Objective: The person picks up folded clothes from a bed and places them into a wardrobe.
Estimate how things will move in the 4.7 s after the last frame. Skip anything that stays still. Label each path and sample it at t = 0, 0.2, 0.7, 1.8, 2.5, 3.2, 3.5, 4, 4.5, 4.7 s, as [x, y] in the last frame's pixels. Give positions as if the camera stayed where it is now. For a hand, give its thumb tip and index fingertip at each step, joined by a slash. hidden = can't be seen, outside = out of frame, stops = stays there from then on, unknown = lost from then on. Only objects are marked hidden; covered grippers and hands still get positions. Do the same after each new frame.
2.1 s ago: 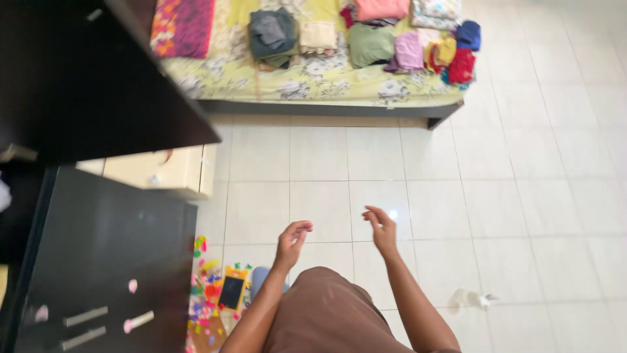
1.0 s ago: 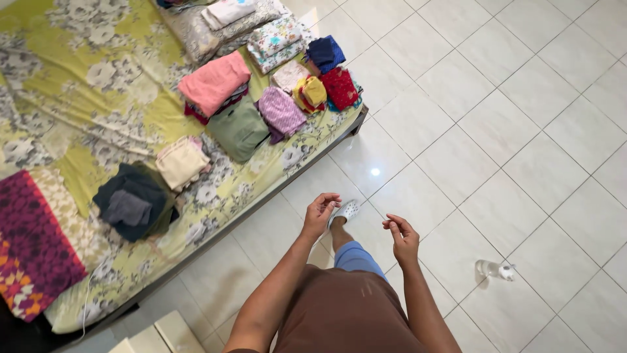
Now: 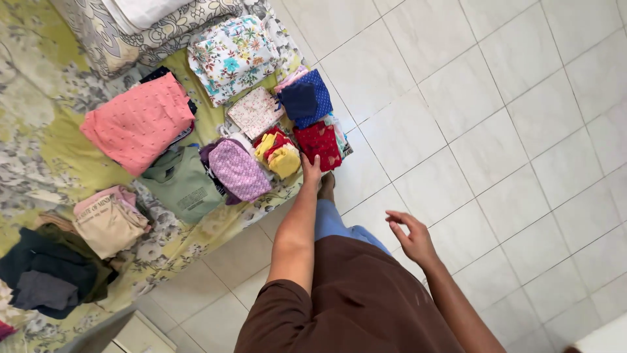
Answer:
folded clothes stack with red patterned top: [318, 145] [318, 144] [327, 137] [386, 208] outside outside outside outside outside outside
left hand: [319, 152]/[304, 148] [324, 147]/[302, 148] [331, 139]/[311, 139] [376, 222]/[370, 203] outside outside outside outside outside outside
right hand: [391, 222]/[388, 210] [399, 204]/[396, 195] [417, 185]/[413, 174] [393, 184]/[373, 185] [394, 343]/[384, 349] outside outside outside outside outside

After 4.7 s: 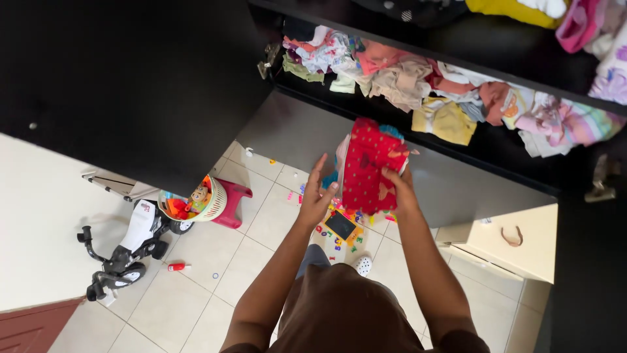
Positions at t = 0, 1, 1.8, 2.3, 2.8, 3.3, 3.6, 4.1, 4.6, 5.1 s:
folded clothes stack with red patterned top: [371, 169] [340, 47] [333, 42] [333, 42] hidden hidden hidden hidden hidden hidden
left hand: [337, 183]/[325, 156] [281, 108]/[285, 98] [301, 126]/[308, 120] [370, 224]/[379, 223] outside outside outside outside outside outside
right hand: [384, 169]/[388, 153] [356, 27]/[363, 16] [335, 63]/[343, 45] [368, 256]/[373, 250] outside outside outside outside outside outside

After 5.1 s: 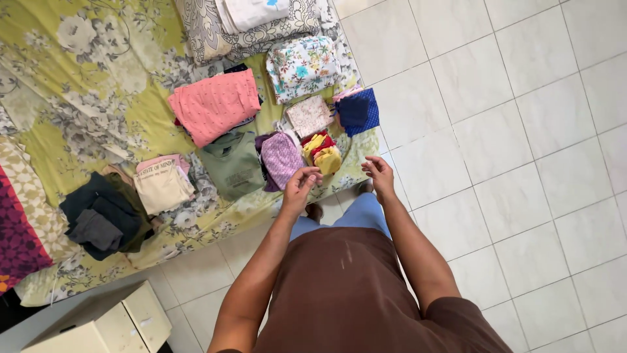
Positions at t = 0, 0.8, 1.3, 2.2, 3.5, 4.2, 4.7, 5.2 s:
folded clothes stack with blue polka-dot top: [357, 111] [357, 113] [364, 111] [381, 112] [418, 308] outside outside outside
left hand: [314, 177]/[318, 170] [353, 114]/[333, 113] [358, 117]/[340, 117] [384, 128]/[373, 120] [475, 323]/[444, 316] outside outside outside
right hand: [368, 162]/[366, 157] [434, 139]/[430, 136] [448, 137]/[444, 134] [434, 141]/[427, 138] [398, 244]/[381, 255] outside outside outside

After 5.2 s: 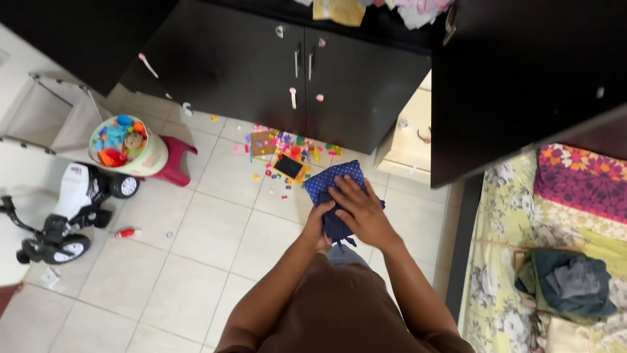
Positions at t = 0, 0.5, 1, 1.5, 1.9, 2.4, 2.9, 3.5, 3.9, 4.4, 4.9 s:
folded clothes stack with blue polka-dot top: [338, 199] [354, 125] [325, 44] outside hidden hidden hidden hidden outside outside hidden
left hand: [332, 205]/[341, 197] [344, 113]/[346, 112] [301, 44]/[296, 31] outside outside outside outside [275, 56]/[274, 40] [273, 108]/[277, 97] [337, 236]/[349, 235] outside
right hand: [340, 212]/[335, 187] [363, 134]/[362, 126] [329, 54]/[335, 45] outside outside outside outside [269, 34]/[267, 21] [290, 113]/[290, 103] [334, 247]/[339, 235] outside

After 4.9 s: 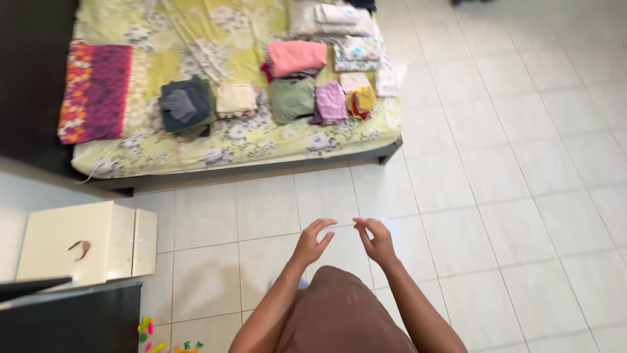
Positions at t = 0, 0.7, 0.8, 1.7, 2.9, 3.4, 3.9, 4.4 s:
folded white printed and lilac clothes stack: [390, 80] [390, 80] [390, 80] [390, 80] [438, 25] [418, 70] [396, 142] [355, 246]
left hand: [332, 233]/[334, 222] [371, 116]/[375, 112] [377, 105]/[380, 101] [389, 80]/[387, 79] [437, 27]/[436, 14] [432, 50]/[409, 55] [422, 132]/[398, 144] [387, 241]/[367, 247]
right hand: [359, 226]/[355, 219] [386, 135]/[385, 129] [392, 123]/[392, 117] [455, 78]/[451, 75] [464, 10]/[438, 17] [437, 56]/[423, 63] [414, 124]/[399, 129] [411, 228]/[401, 242]

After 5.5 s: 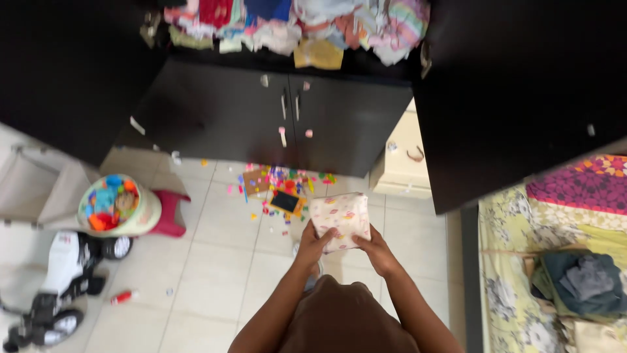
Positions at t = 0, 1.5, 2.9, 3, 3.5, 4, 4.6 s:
left hand: [334, 230]/[328, 216] [353, 59]/[355, 53] outside outside outside outside outside
right hand: [355, 236]/[353, 221] [365, 35]/[374, 20] outside outside outside outside outside

